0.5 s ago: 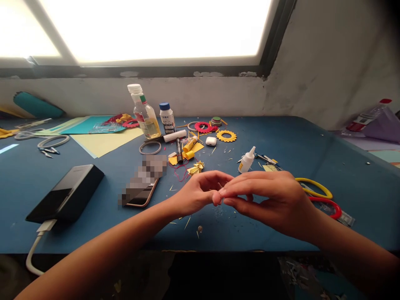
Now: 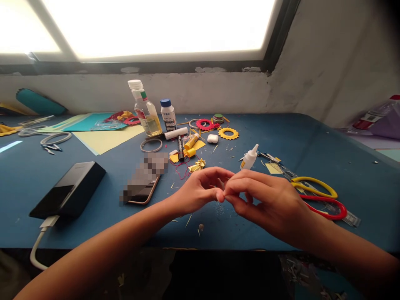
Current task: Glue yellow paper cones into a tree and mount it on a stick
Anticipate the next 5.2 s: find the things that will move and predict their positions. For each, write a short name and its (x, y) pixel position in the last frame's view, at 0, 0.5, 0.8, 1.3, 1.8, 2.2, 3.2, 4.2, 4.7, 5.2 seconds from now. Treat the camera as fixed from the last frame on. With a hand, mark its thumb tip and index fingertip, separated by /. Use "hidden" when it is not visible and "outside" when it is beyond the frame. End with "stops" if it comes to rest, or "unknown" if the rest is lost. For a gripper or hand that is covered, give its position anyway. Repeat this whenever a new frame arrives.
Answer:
left hand: (233, 197)/(236, 180) (231, 198)/(238, 180) (229, 199)/(235, 179) (232, 198)/(236, 180) (233, 198)/(236, 182) (228, 196)/(237, 180) (230, 192)/(239, 180) (232, 199)/(238, 182) (233, 181)/(237, 181) (227, 172)/(223, 187)
right hand: (231, 200)/(224, 200) (232, 200)/(227, 202) (234, 205)/(233, 209) (232, 201)/(225, 201) (234, 199)/(234, 206) (233, 196)/(233, 200) stops

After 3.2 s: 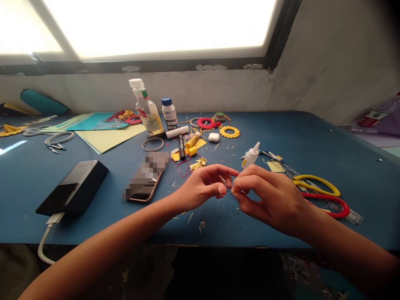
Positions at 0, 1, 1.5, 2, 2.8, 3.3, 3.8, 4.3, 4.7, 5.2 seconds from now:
wooden craft stick: (225, 182) (225, 182) (225, 182) (225, 182) (230, 177) (237, 173) (240, 170) (244, 165) (249, 160) (249, 170)
small white plastic cap: hidden hidden hidden hidden (216, 179) (218, 173) (218, 170) (220, 169) (219, 168) (235, 185)
left hand: (231, 189)/(240, 177) (233, 196)/(239, 179) (234, 178)/(238, 179) (228, 169)/(224, 184) (212, 176)/(224, 169) (223, 181)/(222, 177) (225, 179)/(226, 167) (224, 177)/(226, 162) (223, 175)/(225, 165) (232, 192)/(239, 188)

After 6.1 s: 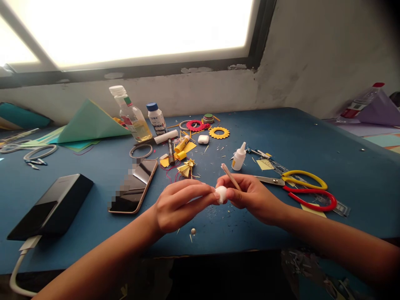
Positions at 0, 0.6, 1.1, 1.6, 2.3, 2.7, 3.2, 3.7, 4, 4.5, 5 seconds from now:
wooden craft stick: (231, 178) (233, 172) (236, 170) (238, 174) (239, 171) (240, 171) (244, 172) (249, 181) (251, 186) (255, 187) (249, 198)
small white plastic cap: (221, 194) (220, 185) (220, 181) (220, 184) (220, 180) (220, 179) (221, 180) (222, 184) (223, 184) (224, 185) (222, 188)
left hand: (209, 200)/(218, 198) (218, 193)/(227, 184) (216, 188)/(218, 180) (218, 191)/(217, 187) (217, 187)/(216, 186) (214, 183)/(213, 181) (217, 189)/(218, 185) (218, 189)/(217, 189) (219, 189)/(219, 189) (212, 186)/(214, 176) (220, 191)/(217, 191)
right hand: (220, 194)/(220, 197) (222, 184)/(218, 185) (221, 181)/(221, 181) (220, 190)/(221, 182) (222, 185)/(220, 180) (222, 184)/(221, 178) (222, 189)/(225, 182) (223, 193)/(227, 187) (223, 193)/(233, 193) (224, 195)/(233, 196) (226, 201)/(229, 194)

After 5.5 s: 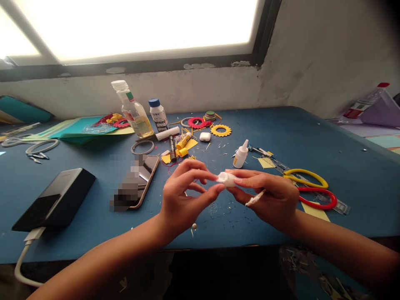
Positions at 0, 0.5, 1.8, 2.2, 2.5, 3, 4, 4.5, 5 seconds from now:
wooden craft stick: (256, 198) (250, 214) (245, 219) (246, 215) (252, 175) (249, 165) (265, 179) (243, 185) (253, 170)
small white plastic cap: (226, 179) (226, 184) (224, 184) (222, 184) (215, 176) (216, 175) (223, 191) (224, 188) (224, 185)
left hand: (222, 189)/(218, 179) (226, 188)/(229, 176) (225, 185)/(228, 175) (223, 182)/(225, 176) (216, 174)/(217, 168) (223, 184)/(222, 169) (224, 197)/(228, 189) (225, 194)/(228, 189) (228, 190)/(229, 182)
right hand: (228, 192)/(234, 189) (231, 192)/(229, 195) (232, 192)/(225, 197) (229, 189)/(227, 195) (231, 177)/(224, 173) (226, 175)/(222, 171) (234, 179)/(243, 193) (221, 188)/(233, 192) (231, 171)/(236, 186)

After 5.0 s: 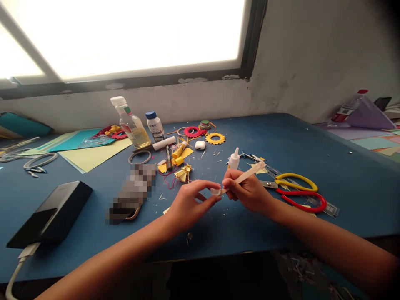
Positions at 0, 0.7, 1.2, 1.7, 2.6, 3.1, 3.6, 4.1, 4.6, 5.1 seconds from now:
wooden craft stick: (242, 178) (232, 171) (225, 179) (226, 176) (232, 182) (237, 185) (227, 208) stops
small white plastic cap: (217, 193) (205, 188) (209, 186) (213, 186) (217, 194) (217, 198) (217, 193) (218, 189) stops
left hand: (221, 198)/(222, 189) (212, 189)/(214, 189) (212, 185)/(213, 188) (215, 182)/(216, 184) (217, 201)/(219, 194) (214, 206)/(218, 200) (220, 207)/(216, 190) (215, 201)/(220, 198) (210, 198)/(219, 195) (222, 205)/(218, 177)
right hand: (221, 179)/(228, 193) (219, 174)/(224, 189) (213, 184)/(213, 183) (214, 185)/(211, 185) (216, 196)/(211, 193) (216, 202)/(213, 197) (221, 195)/(219, 188) (218, 193)/(216, 185) stops

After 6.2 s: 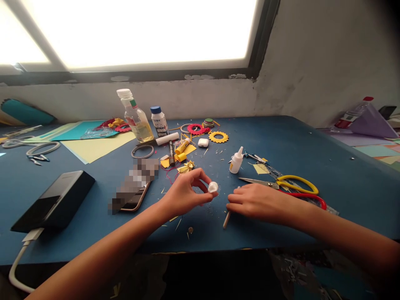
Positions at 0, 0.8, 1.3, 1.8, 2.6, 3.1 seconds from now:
wooden craft stick: (229, 212) (221, 183) (219, 183) (223, 178) (228, 170) (243, 161)
left hand: (219, 196)/(209, 188) (217, 197)/(216, 193) (217, 196)/(217, 195) (217, 196)/(219, 194) (217, 196)/(217, 192) (215, 191)/(218, 182)
right hand: (235, 206)/(234, 211) (226, 181)/(224, 188) (222, 183)/(219, 189) (223, 181)/(221, 186) (228, 169)/(227, 173) (244, 160)/(243, 162)

